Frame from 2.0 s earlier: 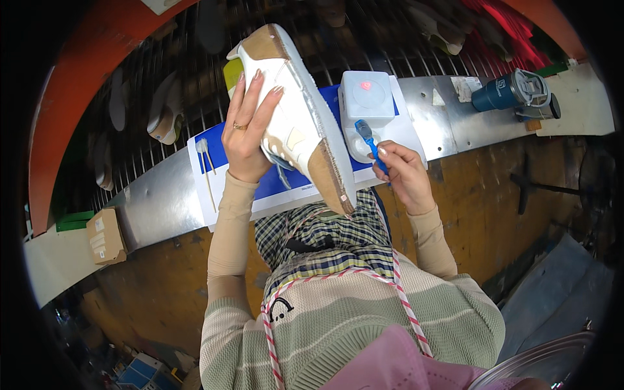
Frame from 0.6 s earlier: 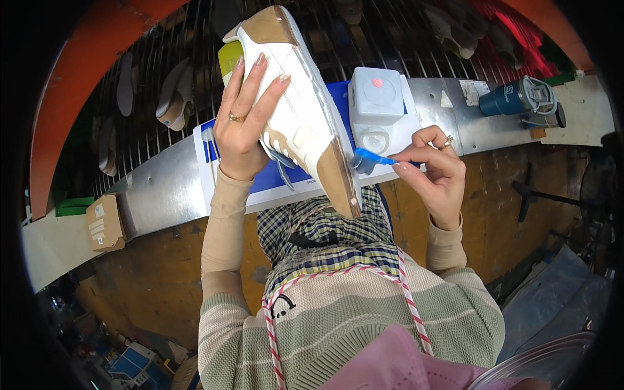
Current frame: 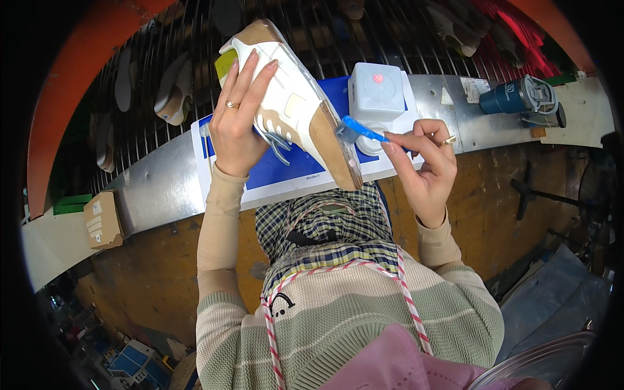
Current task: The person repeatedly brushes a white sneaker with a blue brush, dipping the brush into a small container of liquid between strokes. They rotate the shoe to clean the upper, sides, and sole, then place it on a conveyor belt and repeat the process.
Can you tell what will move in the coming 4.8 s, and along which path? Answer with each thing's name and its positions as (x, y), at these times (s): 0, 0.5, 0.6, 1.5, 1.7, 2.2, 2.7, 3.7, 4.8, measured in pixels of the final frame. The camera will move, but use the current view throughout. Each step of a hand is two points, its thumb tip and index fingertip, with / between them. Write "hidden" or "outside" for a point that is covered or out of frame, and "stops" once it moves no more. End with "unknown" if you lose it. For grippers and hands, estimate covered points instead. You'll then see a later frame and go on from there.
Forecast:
blue brush: (371, 134) (373, 125) (379, 136) (384, 147) (400, 122) (392, 141) (380, 137) (375, 39) (354, 22)
white and tan sneaker: (295, 105) (298, 112) (299, 112) (316, 150) (284, 135) (244, 138) (299, 140) (326, 140) (315, 132)
left hand: (280, 104)/(277, 64) (279, 109)/(284, 68) (279, 111)/(282, 67) (299, 189)/(307, 133) (273, 188)/(286, 145) (212, 152)/(233, 130) (257, 136)/(284, 122) (321, 187)/(287, 113) (267, 146)/(296, 119)
right hand: (385, 149)/(391, 136) (388, 135)/(392, 117) (392, 144)/(397, 126) (390, 144)/(394, 120) (405, 136)/(411, 121) (396, 147)/(401, 146) (388, 139)/(380, 144) (392, 57)/(402, 43) (370, 44)/(370, 38)

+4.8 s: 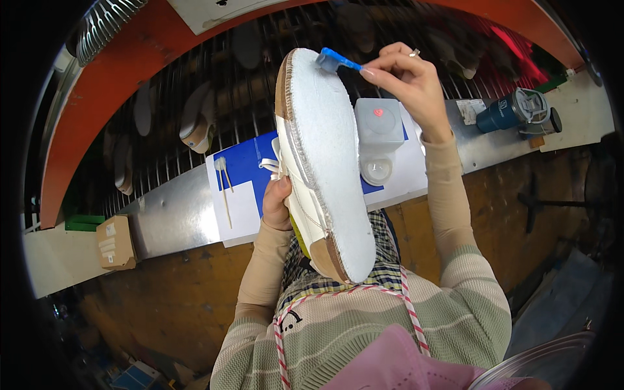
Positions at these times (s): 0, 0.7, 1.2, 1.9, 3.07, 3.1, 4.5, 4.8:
blue brush: (349, 63) (368, 136) (366, 95) (381, 162) (387, 174) (390, 174) (362, 168) (319, 175)
white and tan sneaker: (322, 166) (311, 162) (313, 165) (305, 163) (302, 170) (303, 170) (310, 183) (298, 196)
left hand: (279, 179)/(304, 155) (299, 164)/(288, 131) (309, 178)/(285, 136) (281, 160)/(277, 133) (273, 159)/(276, 135) (273, 158)/(278, 135) (273, 164)/(305, 149) (287, 185)/(319, 175)
right hand: (364, 82)/(364, 77) (375, 150)/(380, 136) (380, 109)/(389, 93) (390, 172)/(393, 157) (400, 176)/(402, 160) (403, 178)/(406, 161) (385, 166)/(375, 135) (338, 156)/(327, 135)

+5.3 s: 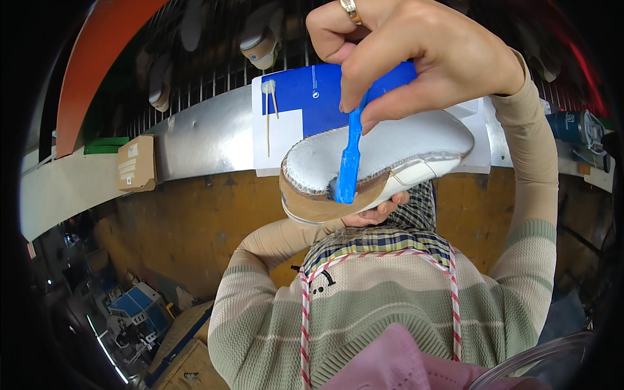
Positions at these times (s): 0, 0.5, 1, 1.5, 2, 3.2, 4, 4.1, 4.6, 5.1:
blue brush: (352, 148) (384, 153) (401, 66) (454, 16) (470, 49) (462, 50) (379, 81) (346, 101) (363, 73) (462, 150)
white and tan sneaker: (375, 164) (342, 101) (362, 113) (375, 102) outside (412, 8) stops
white and tan sneaker: outside outside outside outside hidden hidden (325, 88) (322, 119) (308, 107) (295, 96)
left hand: (378, 160)/(411, 176) (333, 100)/(372, 104) (329, 95)/(368, 94) (333, 101)/(369, 99) (365, 10)/(390, 6) outside (219, 142)/(238, 140) (240, 152)/(255, 150) (339, 143)/(331, 116) (281, 121)/(290, 110)
right hand: (377, 122)/(362, 102) (418, 152)/(419, 124) (417, 80)/(425, 70) (449, 21)/(459, 19) (468, 58)/(468, 54) (461, 64)/(462, 61) (386, 99)/(382, 81) (353, 115)/(347, 88) (361, 95)/(354, 80) (463, 154)/(467, 149)

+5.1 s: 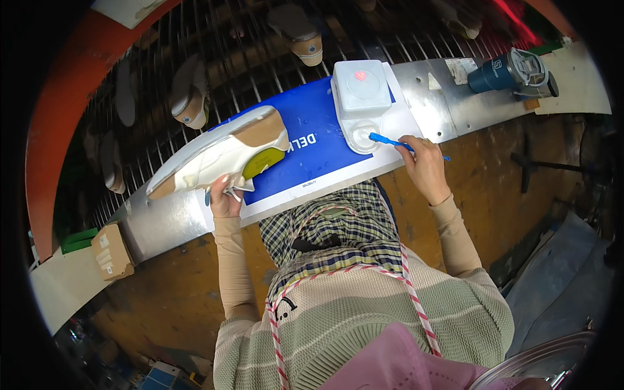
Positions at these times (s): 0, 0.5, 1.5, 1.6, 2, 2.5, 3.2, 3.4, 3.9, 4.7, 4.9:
blue brush: (398, 144) (384, 137) (289, 48) (294, 34) (300, 33) (307, 46) (302, 16) (302, 38) (310, 83) (323, 56) (326, 77)
white and tan sneaker: (222, 156) (166, 179) (208, 179) (206, 187) (197, 199) (211, 180) (211, 176) (204, 173) (215, 159) (226, 160) (229, 161)
left hand: (222, 180)/(227, 166) (196, 195)/(173, 163) (250, 157)/(245, 151) (253, 160)/(248, 157) (256, 167)/(249, 167) (252, 159)/(239, 158) (251, 160)/(248, 154) (250, 160)/(245, 153) (246, 148)/(230, 140) unknown
right hand: (399, 148)/(402, 141) (388, 142)/(391, 139) (312, 64)/(312, 47) (317, 49)/(319, 33) (327, 45)/(326, 23) (324, 76)/(320, 55) (314, 27)/(317, 11) (322, 47)/(321, 26) (314, 106)/(310, 97) (342, 71)/(349, 50) (345, 85)/(345, 64)

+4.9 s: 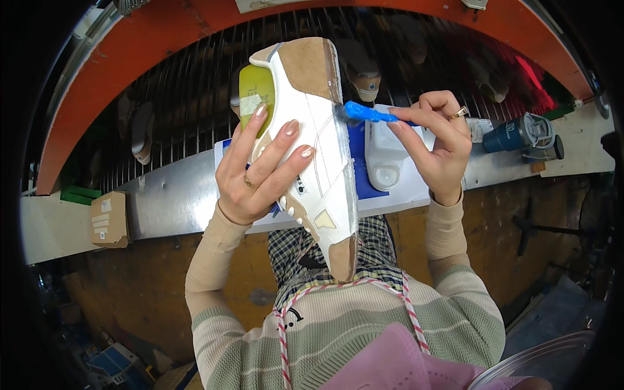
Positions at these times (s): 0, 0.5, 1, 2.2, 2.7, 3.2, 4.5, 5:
blue brush: (378, 116) (386, 136) (393, 155) (399, 165) (405, 181) (391, 176) (391, 173) (395, 178)
white and tan sneaker: (312, 154) (315, 147) (312, 145) (306, 154) (309, 155) (322, 140) (322, 152) (327, 169)
left hand: (300, 160)/(308, 147) (301, 152)/(308, 135) (297, 147)/(309, 128) (284, 143)/(290, 114) (289, 146)/(289, 114) (288, 131)/(305, 100) (287, 142)/(298, 106) (308, 188)/(311, 137)
right hand: (390, 126)/(395, 110) (385, 154)/(388, 136) (397, 167)/(398, 151) (407, 178)/(409, 166) (407, 183)/(412, 181) (394, 190)/(394, 182) (398, 180)/(403, 163) (401, 179)/(407, 159)

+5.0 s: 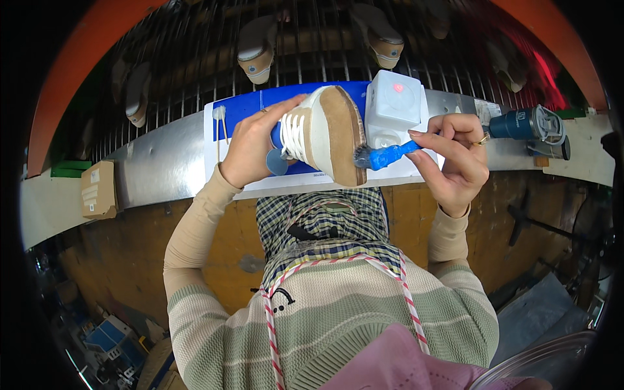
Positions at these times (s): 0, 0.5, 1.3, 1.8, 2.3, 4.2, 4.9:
blue brush: (398, 151) (385, 143) (405, 149) (384, 121) (391, 80) (387, 102) (393, 105)
white and tan sneaker: (322, 135) (323, 143) (278, 132) (326, 142) (339, 141) (331, 132) (329, 132)
left hand: (300, 153)/(306, 98) (306, 190)/(319, 146) (231, 135)/(254, 118) (305, 148)/(304, 116) (322, 176)/(311, 110) (305, 142)/(298, 97) (305, 150)/(292, 99)
right hand: (404, 153)/(414, 132) (394, 145)/(400, 121) (406, 156)/(410, 153) (391, 138)/(388, 135) (398, 96)/(408, 83) (393, 118)/(403, 105) (403, 114)/(415, 99)

